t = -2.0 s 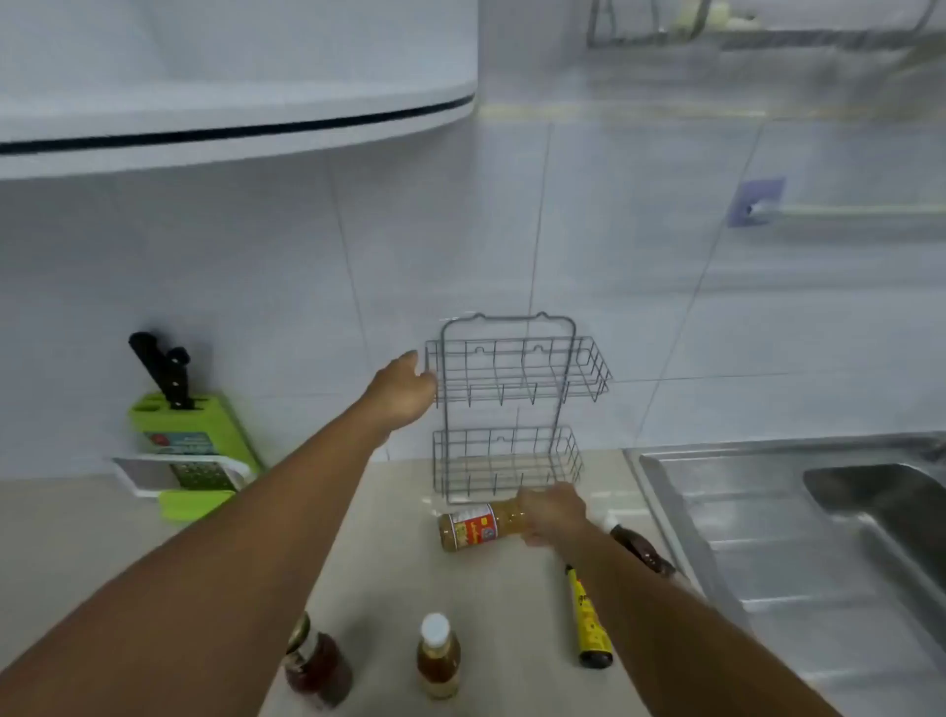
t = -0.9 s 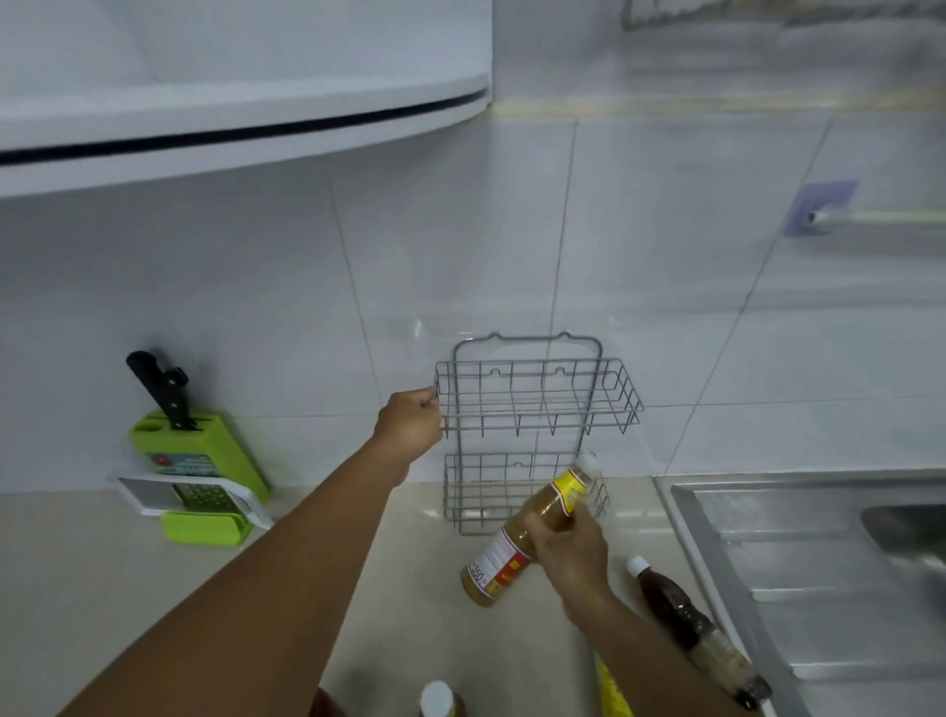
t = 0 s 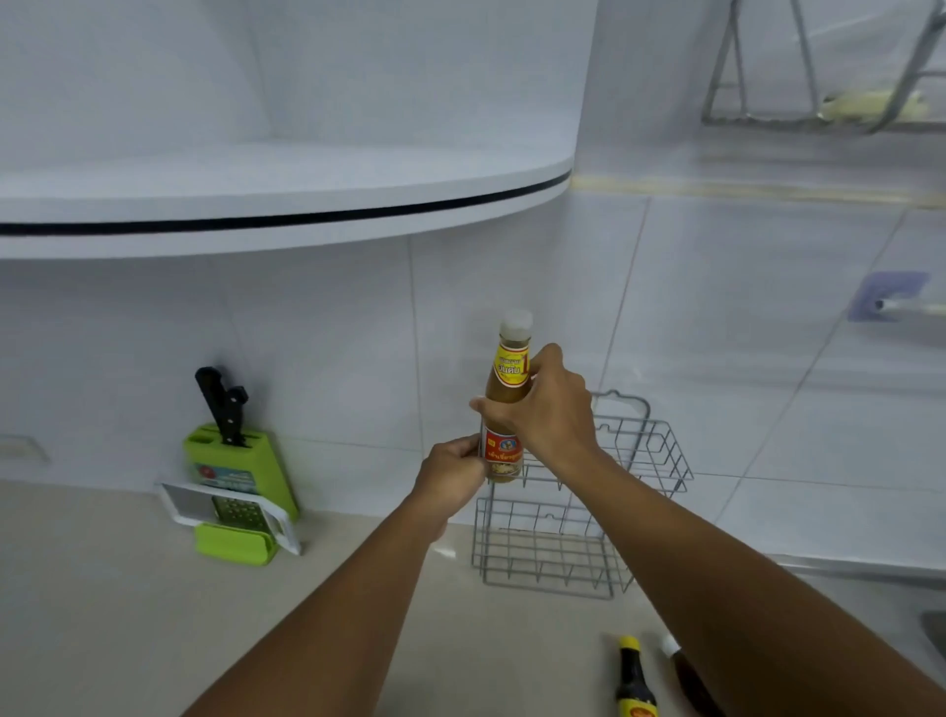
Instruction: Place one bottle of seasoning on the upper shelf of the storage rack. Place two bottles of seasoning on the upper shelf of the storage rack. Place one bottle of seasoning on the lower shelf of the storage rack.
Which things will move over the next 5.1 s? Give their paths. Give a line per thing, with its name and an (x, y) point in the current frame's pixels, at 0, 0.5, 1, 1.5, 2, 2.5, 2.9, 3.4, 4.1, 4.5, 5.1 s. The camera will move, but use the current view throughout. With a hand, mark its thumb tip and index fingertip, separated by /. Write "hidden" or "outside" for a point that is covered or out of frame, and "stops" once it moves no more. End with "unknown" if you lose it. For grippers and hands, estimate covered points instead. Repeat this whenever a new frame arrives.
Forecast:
dark Maggi bottle with yellow cap: (636, 698) (636, 698) (636, 698) outside (658, 700) (634, 394) (577, 406) (570, 428) (560, 429) (545, 439) (545, 439)
brown fish sauce bottle with white cap: (693, 687) (693, 687) (693, 687) outside (746, 699) (727, 399) (630, 398) (605, 425) (597, 424) (597, 431) (585, 473)
left hand: (488, 461)/(501, 439) (501, 477)/(491, 441) (592, 535)/(566, 532) outside/(623, 691) (679, 690)/(659, 663) (668, 405)/(629, 354) (596, 421)/(580, 386) (585, 395)/(573, 397) (570, 396)/(553, 380) (514, 439)/(518, 421) outside/(292, 678)
right hand: (475, 402)/(527, 373) (471, 410)/(518, 385) (585, 457)/(580, 425) (700, 694)/(709, 652) (709, 692)/(715, 650) (693, 392)/(719, 348) (611, 410)/(625, 359) (596, 436)/(602, 385) (589, 437)/(596, 382) (599, 440)/(632, 375) outside/(274, 688)

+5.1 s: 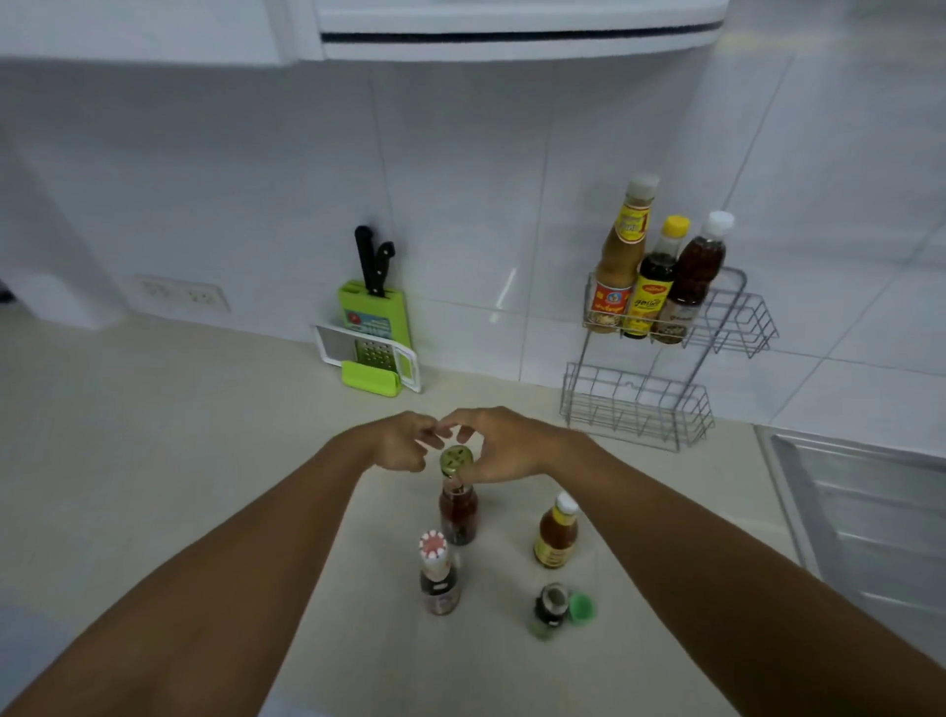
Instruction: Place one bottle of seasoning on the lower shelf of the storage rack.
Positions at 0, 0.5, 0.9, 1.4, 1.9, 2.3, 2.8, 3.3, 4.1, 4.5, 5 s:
ketchup bottle with gold cap and green label: (458, 503) (461, 488) (497, 392) (581, 329) (662, 339) (685, 327) (663, 315) (619, 364) (589, 370) stops
left hand: (413, 472)/(441, 445) (460, 522)/(469, 484) (510, 418)/(526, 396) (615, 350)/(612, 323) (724, 371)/(743, 324) (735, 355)/(737, 315) (682, 357)/(668, 302) (559, 397)/(558, 391) (569, 399)/(578, 398) (540, 406)/(547, 395) (526, 475)/(547, 451)
right hand: (456, 478)/(441, 433) (460, 467)/(454, 446) (500, 289)/(522, 320) (651, 184)/(613, 219) (670, 161)/(641, 144) (683, 152)/(672, 120) (663, 272)/(663, 272) (604, 381)/(615, 362) (570, 360)/(586, 335) (601, 370)/(613, 350) (566, 521)/(553, 506)

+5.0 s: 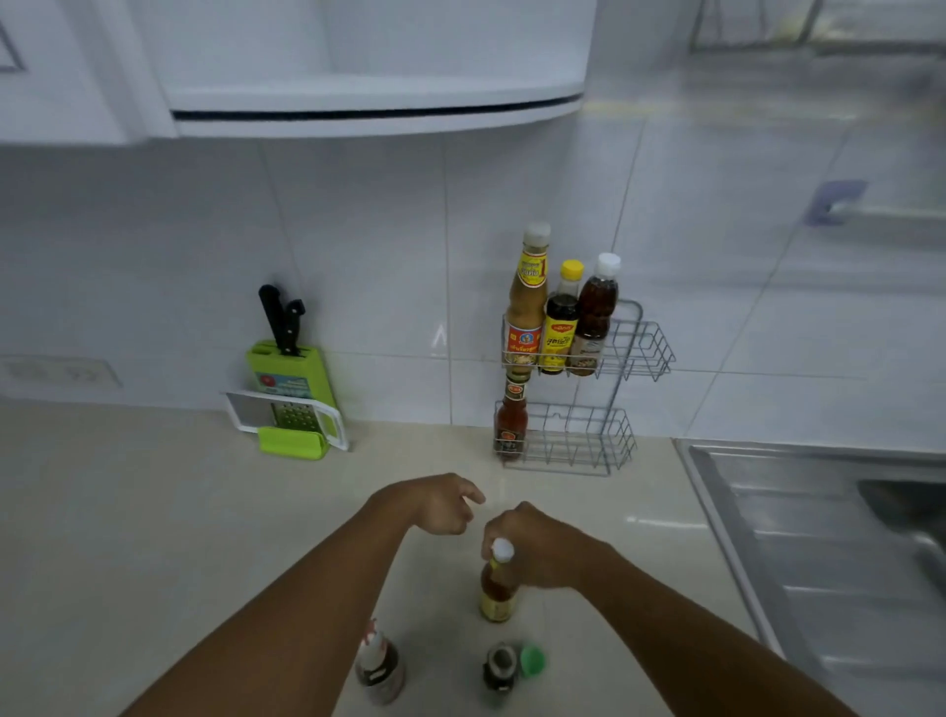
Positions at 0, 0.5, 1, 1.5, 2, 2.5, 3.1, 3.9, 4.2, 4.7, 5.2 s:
small chili sauce bottle with white cap and yellow label: (498, 584) (528, 467) (557, 420) (577, 424) (558, 420) (544, 423) stops
small dark bottle with green flip cap: (501, 670) (501, 670) (501, 670) (501, 670) (501, 670) (501, 670) (501, 670) (496, 671) (503, 664) (553, 539) (572, 524)
left hand: (459, 531)/(479, 500) (537, 516)/(545, 480) (577, 460)/(568, 423) (581, 459)/(558, 414) (521, 447)/(501, 430) (520, 451)/(514, 431) (503, 456)/(503, 445) outside/(497, 650) (532, 696)/(522, 653) (569, 571)/(558, 552) (583, 563)/(590, 544)
right hand: (502, 575)/(489, 559) (558, 375)/(562, 403) (598, 336)/(592, 367) (572, 401)/(572, 411) (551, 419)/(555, 401) (531, 412)/(544, 407) (549, 418)/(570, 394) (537, 679)/(524, 657) (535, 690)/(528, 635) (597, 535)/(577, 499) (615, 492)/(603, 476)

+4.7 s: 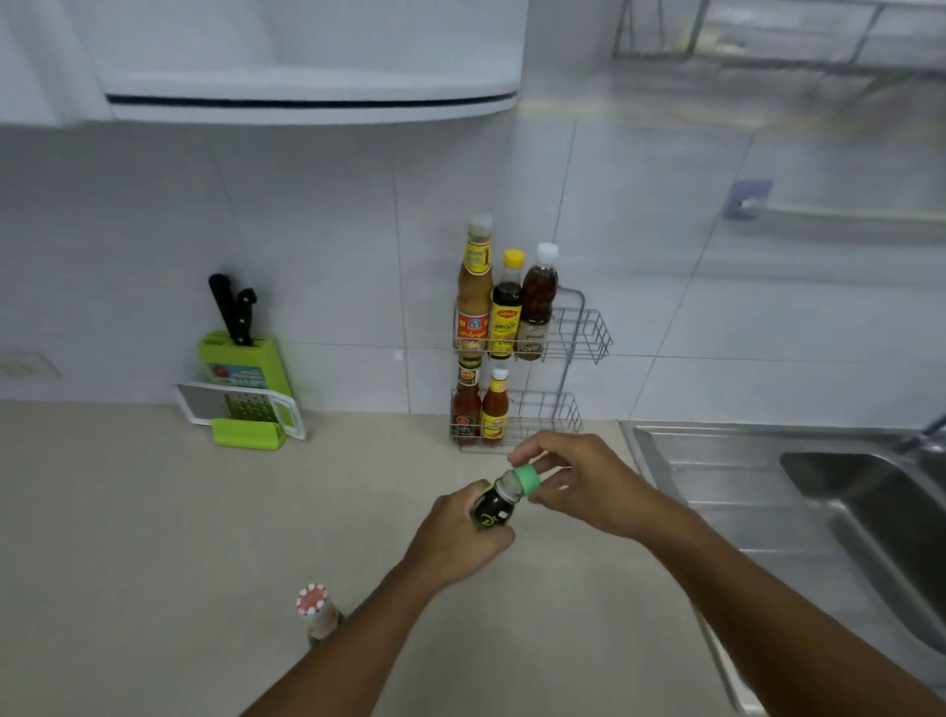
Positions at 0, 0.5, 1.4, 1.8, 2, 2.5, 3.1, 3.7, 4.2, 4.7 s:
small dark bottle with green flip cap: (494, 507) (509, 489) (550, 439) (559, 422) (555, 405) (536, 397) (519, 412) stops
dark sauce bottle with red and white cap: (321, 618) (321, 618) (321, 618) (321, 618) (321, 618) (321, 618) (321, 618) (321, 618) (309, 646) (336, 579)
left hand: (508, 534)/(499, 519) (516, 524)/(523, 506) (560, 461)/(547, 433) (566, 431)/(556, 401) (565, 438)/(545, 397) (473, 429)/(455, 408) (468, 431)/(458, 405) (402, 443)/(415, 431) (280, 665)/(320, 612) (374, 607)/(386, 578)
right hand: (532, 500)/(513, 468) (544, 458)/(534, 444) (549, 386)/(586, 439) (570, 376)/(561, 398) (548, 388)/(558, 395) (522, 392)/(541, 397) (497, 412)/(522, 407) (484, 447)/(484, 430) (306, 649)/(303, 632) (363, 491)/(381, 493)

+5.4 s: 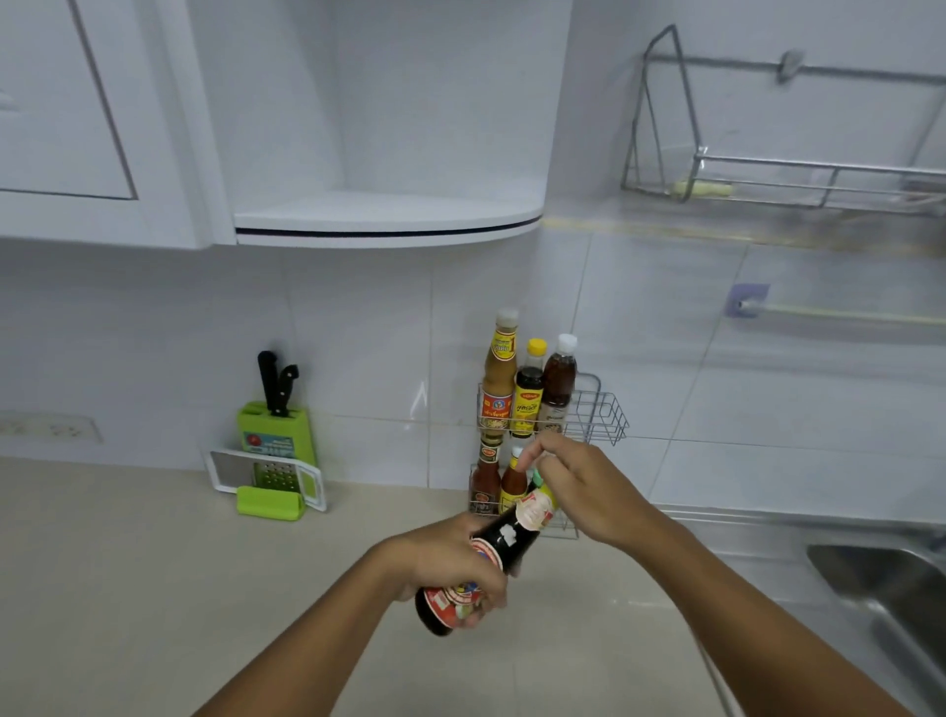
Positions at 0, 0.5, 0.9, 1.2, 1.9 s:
dark sauce bottle with red and white cap: (488, 559) (557, 452) (604, 454) (597, 455) (565, 466)
left hand: (503, 600)/(513, 570) (558, 501)/(540, 454) (508, 504)/(496, 485) (494, 506)/(473, 486) (492, 510)/(484, 487)
right hand: (540, 455)/(523, 469) (553, 430)/(556, 449) (588, 451)/(595, 461) (582, 464)/(590, 464) (547, 483)/(560, 480)

